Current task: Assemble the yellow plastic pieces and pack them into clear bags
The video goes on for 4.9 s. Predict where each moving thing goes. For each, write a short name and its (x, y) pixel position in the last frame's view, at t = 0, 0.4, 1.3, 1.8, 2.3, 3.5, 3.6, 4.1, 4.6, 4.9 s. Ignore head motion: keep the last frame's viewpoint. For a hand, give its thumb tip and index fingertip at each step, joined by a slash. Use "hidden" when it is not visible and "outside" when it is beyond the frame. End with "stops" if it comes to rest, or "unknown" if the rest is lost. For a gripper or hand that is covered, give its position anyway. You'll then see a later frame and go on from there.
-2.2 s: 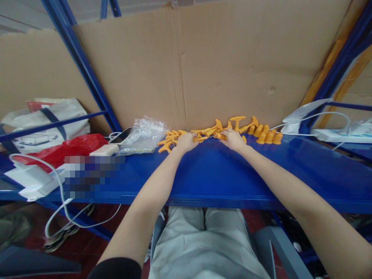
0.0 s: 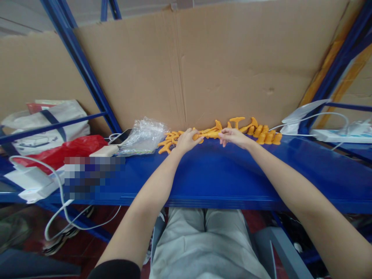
yellow T-handle corkscrew: (199, 136) (199, 136) (200, 137) (201, 137) (201, 138) (199, 136) (202, 134) (200, 124) (197, 131) (198, 130)
yellow plastic corkscrew sleeve: (214, 135) (215, 135) (216, 137) (216, 137) (217, 138) (211, 135) (212, 133) (210, 126) (200, 137) (200, 136)
left hand: (202, 138)/(199, 135) (202, 138)/(199, 135) (203, 139)/(200, 136) (204, 139)/(200, 137) (203, 140)/(201, 136) (197, 136)/(197, 129) (193, 134)/(194, 126) (187, 141)/(188, 137) (187, 140)/(189, 137) (185, 143)/(188, 140)
right hand: (215, 134)/(219, 135) (216, 128)/(216, 138) (216, 126)/(214, 140) (218, 126)/(217, 142) (219, 128)/(218, 143) (215, 134)/(215, 136) (216, 132)/(215, 133) (205, 129)/(206, 124) (198, 139)/(201, 132) (215, 134)/(218, 128)

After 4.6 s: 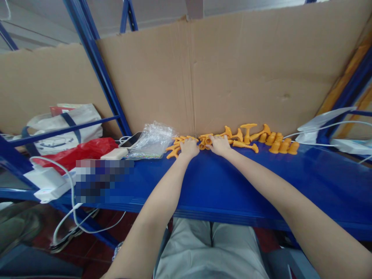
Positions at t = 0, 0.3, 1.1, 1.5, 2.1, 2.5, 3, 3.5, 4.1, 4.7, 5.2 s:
yellow T-handle corkscrew: hidden hidden hidden (195, 137) (198, 138) (209, 147) (207, 146) (212, 146) (210, 145) stops
yellow plastic corkscrew sleeve: hidden hidden (271, 149) (263, 149) (254, 141) (232, 144) (232, 144) (228, 146) (225, 144) stops
left hand: (195, 145)/(197, 142) (193, 149)/(196, 145) (181, 156)/(184, 158) (193, 139)/(196, 138) (201, 138)/(199, 141) (208, 149)/(208, 148) (206, 149)/(206, 147) (213, 147)/(213, 147) stops
right hand: (207, 144)/(209, 137) (225, 141)/(227, 134) (270, 144)/(276, 140) (259, 145)/(266, 140) (250, 143)/(250, 137) (234, 147)/(229, 143) (233, 147)/(228, 141) (227, 148)/(219, 142) (227, 147)/(227, 143) (227, 147)/(231, 143) (227, 141)/(227, 144)

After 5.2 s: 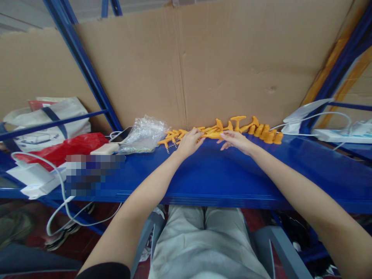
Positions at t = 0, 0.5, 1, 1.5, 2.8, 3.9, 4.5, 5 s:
yellow T-handle corkscrew: (202, 136) (203, 136) (204, 135) (204, 135) (213, 128) (212, 128) (208, 121) (203, 127)
yellow plastic corkscrew sleeve: (215, 136) (217, 136) (218, 135) (217, 135) (224, 135) (224, 134) (219, 126) (207, 135)
yellow T-handle corkscrew: hidden hidden hidden hidden hidden (178, 143) (184, 148) (188, 149)
left hand: (204, 137)/(203, 138) (204, 137)/(204, 136) (204, 137)/(204, 136) (204, 137)/(205, 136) (179, 147)/(183, 141) (185, 142)/(185, 139) (182, 140)/(180, 141) (184, 141)/(184, 141)
right hand: (217, 133)/(218, 136) (217, 131)/(222, 138) (219, 132)/(218, 135) (218, 132)/(220, 137) (224, 130)/(233, 129) (223, 131)/(231, 130) (215, 130)/(218, 124) (207, 138)/(207, 136)

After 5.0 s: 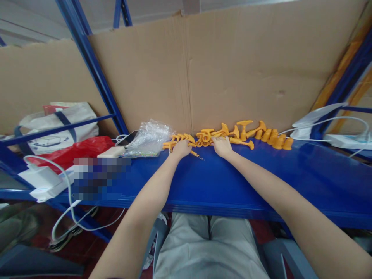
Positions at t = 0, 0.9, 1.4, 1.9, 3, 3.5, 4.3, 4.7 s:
yellow T-handle corkscrew: (192, 153) (196, 155) (197, 155) (197, 154) (206, 144) stops
yellow plastic corkscrew sleeve: hidden (279, 143) (276, 146) (273, 148) (232, 143) (225, 143) stops
left hand: (189, 145)/(189, 144) (191, 148)/(192, 150) (191, 148)/(191, 150) (194, 147)/(190, 148) (202, 147)/(203, 144) (205, 146)/(205, 142) stops
right hand: (212, 142)/(212, 140) (230, 146)/(227, 142) (271, 142)/(275, 134) (268, 141)/(271, 138) (230, 145)/(225, 142) (223, 145)/(218, 139) (223, 143)/(224, 139) (223, 134)/(226, 146)

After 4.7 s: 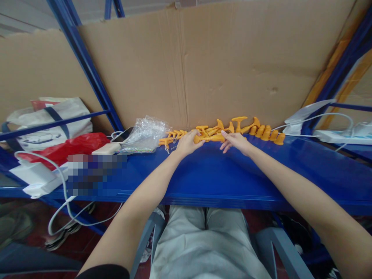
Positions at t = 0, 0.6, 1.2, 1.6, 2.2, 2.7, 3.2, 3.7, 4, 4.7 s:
yellow T-handle corkscrew: (201, 139) (201, 137) (201, 138) (202, 137) (201, 136) (201, 136) (201, 137) (201, 138) (201, 137) (213, 123)
yellow plastic corkscrew sleeve: (218, 137) (219, 135) (219, 136) (220, 135) (219, 134) (219, 134) (218, 135) (218, 136) (218, 136) (223, 127)
left hand: (202, 141)/(200, 136) (203, 139)/(200, 135) (203, 140)/(201, 136) (205, 139)/(201, 136) (204, 138)/(201, 134) (204, 137)/(200, 134) (203, 138)/(199, 134) (204, 139)/(201, 135) (204, 139)/(201, 135) (181, 146)/(181, 141)
right hand: (218, 130)/(221, 142) (218, 130)/(224, 139) (219, 133)/(222, 137) (221, 129)/(221, 136) (220, 129)/(220, 136) (220, 125)/(224, 140) (218, 135)/(221, 135) (218, 130)/(224, 139) (217, 129)/(223, 139) (216, 129)/(222, 125)

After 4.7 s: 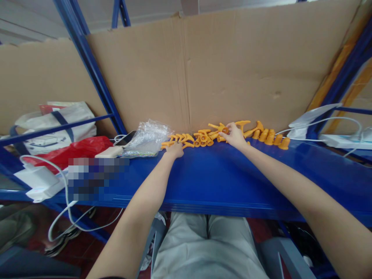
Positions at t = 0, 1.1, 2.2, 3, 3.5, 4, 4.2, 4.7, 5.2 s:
yellow plastic corkscrew sleeve: (226, 131) (215, 139) stops
yellow T-handle corkscrew: hidden (177, 143) (184, 133) (196, 155) (198, 155) (198, 155) (199, 155) (201, 153) (199, 145)
yellow plastic corkscrew sleeve: (263, 136) (263, 136) (263, 136) hidden hidden hidden hidden (255, 138) (257, 141)
assembled yellow corkscrew: (257, 127) (257, 127) (257, 127) (257, 127) (257, 127) (257, 128) (251, 134) (254, 133) (254, 133)
left hand: (183, 149)/(183, 145) (187, 146)/(184, 144) (185, 130)/(187, 131) (203, 146)/(196, 151) (202, 151)/(199, 151) (203, 152)/(200, 151) (204, 153)/(199, 153) (205, 153)/(199, 155) (205, 147)/(202, 146)
right hand: (219, 133)/(224, 128) (213, 143)/(217, 137) (216, 140)/(214, 137) (256, 136)/(256, 131) (254, 134)/(257, 129) (254, 134)/(253, 130) (252, 133)/(255, 129) (252, 137)/(256, 134) (251, 141)/(255, 138)

